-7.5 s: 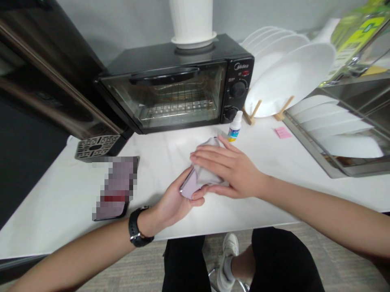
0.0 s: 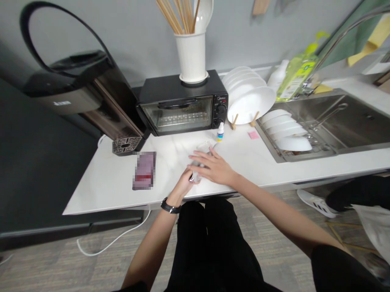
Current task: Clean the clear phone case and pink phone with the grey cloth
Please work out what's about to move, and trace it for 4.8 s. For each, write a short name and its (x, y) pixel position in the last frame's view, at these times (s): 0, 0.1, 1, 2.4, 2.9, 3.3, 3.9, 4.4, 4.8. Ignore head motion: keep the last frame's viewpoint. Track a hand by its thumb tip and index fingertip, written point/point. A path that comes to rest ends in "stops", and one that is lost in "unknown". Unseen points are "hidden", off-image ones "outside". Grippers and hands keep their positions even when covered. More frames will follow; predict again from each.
pink phone: (194, 175) (196, 174) (210, 159) (206, 152) (202, 152) (200, 151) (200, 147) (203, 152) (203, 152)
grey cloth: (199, 169) (198, 172) (212, 135) (214, 142) (208, 148) (207, 154) (207, 151) (210, 145) (209, 142)
right hand: (199, 169)/(189, 163) (200, 169)/(190, 166) (216, 132)/(213, 145) (218, 143)/(208, 143) (212, 153)/(207, 146) (207, 161)/(204, 151) (208, 159)/(202, 149) (210, 156)/(203, 146) (210, 159)/(203, 143)

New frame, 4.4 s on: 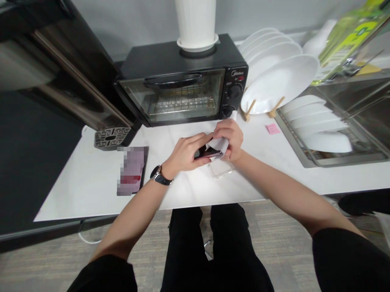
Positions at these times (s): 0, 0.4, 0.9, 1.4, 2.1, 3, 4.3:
pink phone: (207, 152) (208, 152) (204, 148) (202, 150) (198, 149) (198, 149) (199, 153)
grey cloth: (219, 144) (217, 141) (218, 147) (215, 148) (210, 158) (211, 150) (212, 155)
right hand: (219, 161)/(208, 145) (218, 165)/(208, 140) (215, 172)/(208, 141) (217, 170)/(206, 138) (217, 177)/(201, 143) (218, 169)/(201, 138) (219, 168)/(207, 147)

